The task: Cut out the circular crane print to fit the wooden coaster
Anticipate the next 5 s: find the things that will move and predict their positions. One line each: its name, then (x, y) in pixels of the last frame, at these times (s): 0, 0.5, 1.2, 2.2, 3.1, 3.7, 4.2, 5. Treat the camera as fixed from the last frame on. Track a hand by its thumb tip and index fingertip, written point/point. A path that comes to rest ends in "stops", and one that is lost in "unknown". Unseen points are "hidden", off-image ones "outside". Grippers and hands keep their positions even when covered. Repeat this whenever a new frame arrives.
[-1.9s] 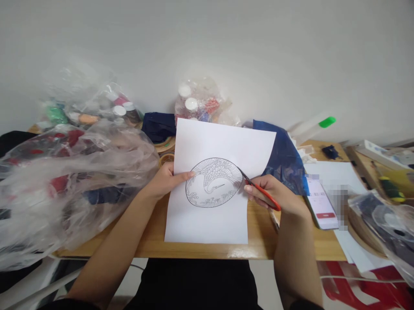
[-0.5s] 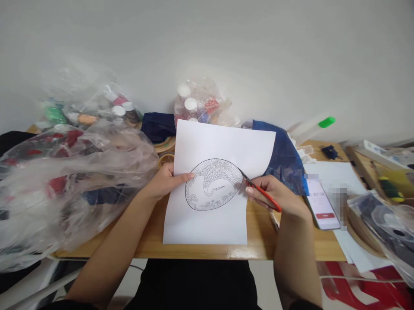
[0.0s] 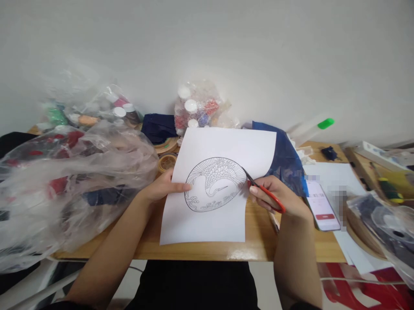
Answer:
red-handled scissors: (264, 192) (260, 192) (262, 194) (262, 193) (278, 204) (289, 188) (289, 188) (260, 190)
left hand: (193, 188)/(194, 171) (196, 181)/(197, 175) (194, 186)/(199, 177) (194, 188)/(197, 178) (192, 184)/(193, 175) (194, 185)/(195, 176) (194, 172)/(192, 168) (192, 171)/(191, 165)
right hand: (247, 187)/(260, 202) (241, 188)/(257, 205) (246, 192)/(259, 206) (246, 190)/(258, 205) (268, 213)/(270, 220) (271, 181)/(273, 178) (274, 172)/(274, 187) (242, 186)/(255, 199)

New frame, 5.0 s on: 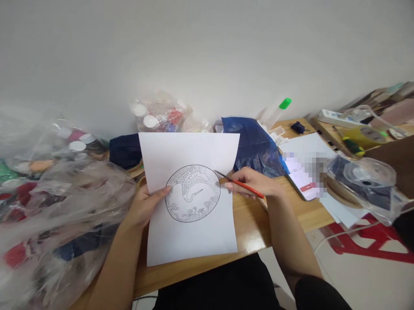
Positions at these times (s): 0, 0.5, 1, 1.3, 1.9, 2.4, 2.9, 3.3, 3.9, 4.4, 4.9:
white paper sheet with circular crane print: (193, 193) (194, 195) (199, 198) stops
left hand: (172, 186)/(171, 179) (173, 189)/(173, 182) (177, 192)/(178, 187) (178, 193)/(178, 188) (179, 194)/(179, 190) (179, 194)/(179, 190) (178, 194)/(178, 192) (178, 195)/(178, 192) (178, 196)/(179, 192) (179, 195)/(179, 191) (178, 193)/(180, 189)
right hand: (224, 186)/(240, 194) (225, 190)/(239, 199) (223, 189)/(237, 199) (223, 188)/(240, 198) (225, 188)/(247, 198) stops

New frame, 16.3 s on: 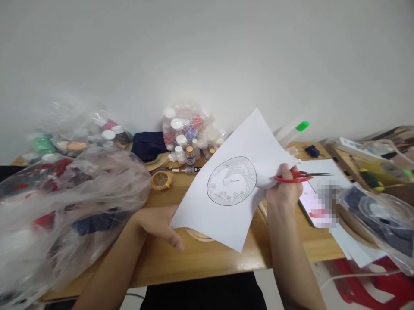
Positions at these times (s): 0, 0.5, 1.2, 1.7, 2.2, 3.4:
white paper sheet with circular crane print: (232, 181) (225, 164) (213, 161) (220, 170) stops
red-handled scissors: (299, 177) (303, 174) (281, 174) (268, 192) (266, 186) (269, 186)
left hand: (188, 244)/(202, 222) (171, 178)/(174, 174) (178, 181)/(174, 174) (179, 187)/(177, 179) stops
right hand: (282, 163)/(288, 170) (283, 163)/(293, 171) (284, 165)/(265, 176) (264, 184)/(256, 204) (255, 174)/(254, 198) (261, 172)/(258, 194)

